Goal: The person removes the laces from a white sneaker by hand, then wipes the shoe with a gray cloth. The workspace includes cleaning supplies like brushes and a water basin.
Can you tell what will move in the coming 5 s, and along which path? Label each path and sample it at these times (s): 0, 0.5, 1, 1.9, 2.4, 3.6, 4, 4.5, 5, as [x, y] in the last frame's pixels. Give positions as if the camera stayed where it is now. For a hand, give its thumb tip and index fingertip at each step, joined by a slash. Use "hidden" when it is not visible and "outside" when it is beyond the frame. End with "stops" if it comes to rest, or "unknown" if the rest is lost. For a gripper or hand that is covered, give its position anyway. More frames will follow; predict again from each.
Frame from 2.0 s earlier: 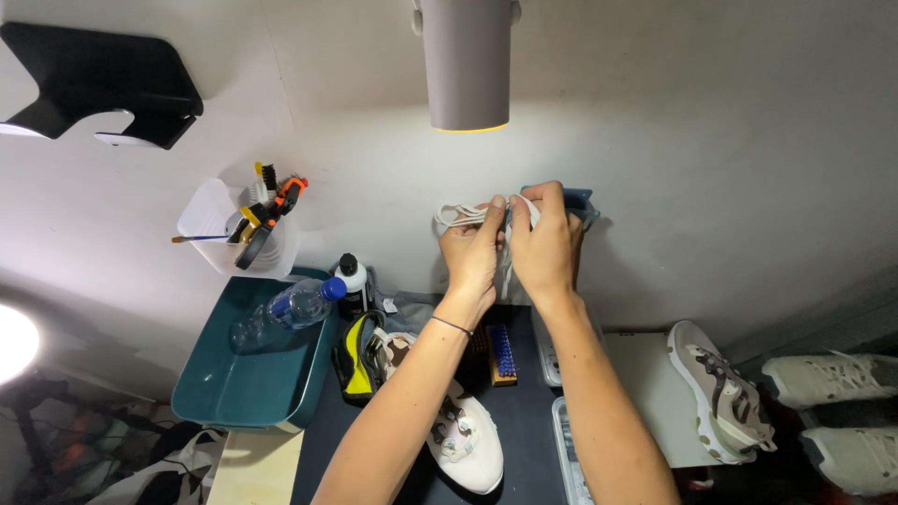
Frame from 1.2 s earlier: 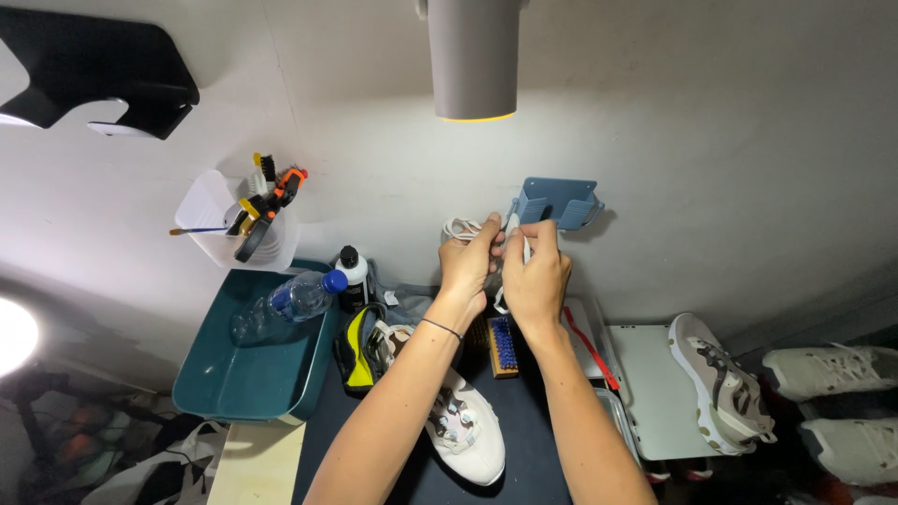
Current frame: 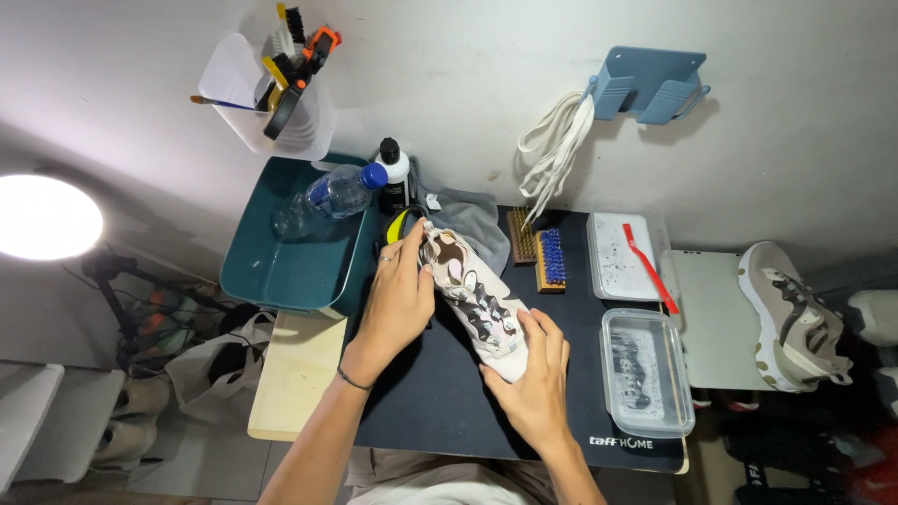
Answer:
white unlaced sneaker: [474, 302] [491, 325] [476, 361] [468, 370] stops
gray cloth with white tag: [473, 224] [473, 224] [473, 224] [473, 224] [453, 216] [506, 227] [539, 221] [548, 235] [561, 230]
gray and yellow cloth: [403, 227] [403, 227] [403, 227] [409, 241] [389, 206] [434, 267] stops
left hand: [423, 268]/[420, 221] [416, 295]/[419, 271] [388, 357]/[400, 345] [445, 289]/[441, 264] [392, 245]/[388, 214] [488, 216]/[478, 194] [477, 188]/[459, 129] [450, 169]/[456, 162] [422, 167]/[436, 155]
right hand: [486, 368]/[522, 314] [536, 383]/[553, 317] [535, 395]/[529, 330] [445, 256]/[459, 253] [487, 235]/[480, 217] [520, 261]/[536, 224] [559, 222]/[585, 224] [581, 238]/[590, 254] [669, 231]/[659, 219]

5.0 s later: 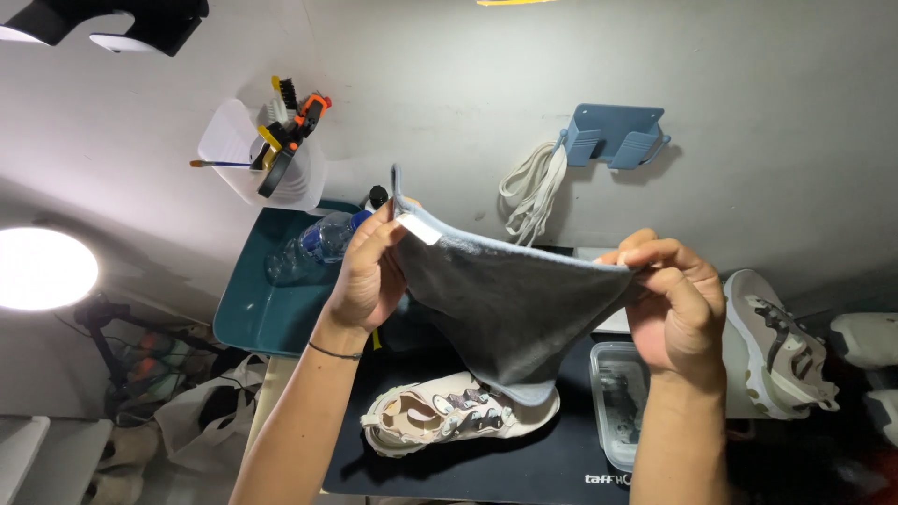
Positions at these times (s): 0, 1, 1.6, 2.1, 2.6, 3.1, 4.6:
gray cloth with white tag: [512, 306] [488, 310] [496, 289] [483, 278] [520, 283] [494, 289] [481, 300]
left hand: [406, 220]/[419, 208] [431, 239]/[443, 238] [510, 250]/[499, 256] [488, 221]/[470, 223] [499, 288]/[496, 280] [469, 242]/[482, 240] [472, 299]/[468, 270]
right hand: [638, 275]/[628, 264] [578, 287]/[560, 309] [533, 245]/[538, 229] [556, 247]/[571, 260] [563, 211]/[586, 205] [543, 258]/[567, 220] [514, 263]/[514, 260]

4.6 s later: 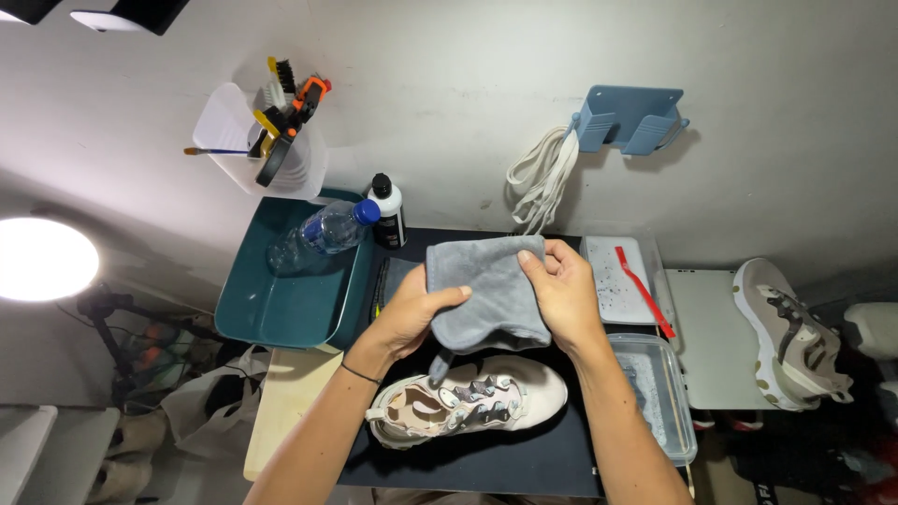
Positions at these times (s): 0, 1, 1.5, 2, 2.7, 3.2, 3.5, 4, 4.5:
gray cloth with white tag: [487, 292] [457, 280] [458, 269] [466, 262] [485, 253] stops
gray and yellow cloth: [394, 281] [394, 281] [394, 281] [394, 281] [394, 281] [427, 318] [425, 318] [420, 312] [407, 309]
left hand: [477, 291]/[473, 261] [443, 262]/[400, 243] [447, 246]/[403, 233] [450, 234]/[448, 221] [472, 266]/[440, 222] [431, 280]/[435, 239] [432, 311]/[426, 269] [413, 313]/[415, 283] [436, 457]/[420, 356]
right hand: [521, 253]/[521, 250] [521, 262]/[540, 251] [522, 259]/[545, 244] [495, 232]/[485, 250] [514, 262]/[535, 231] [490, 293]/[482, 287] [482, 306]/[477, 285] [495, 310]/[485, 288] [504, 439]/[505, 361]

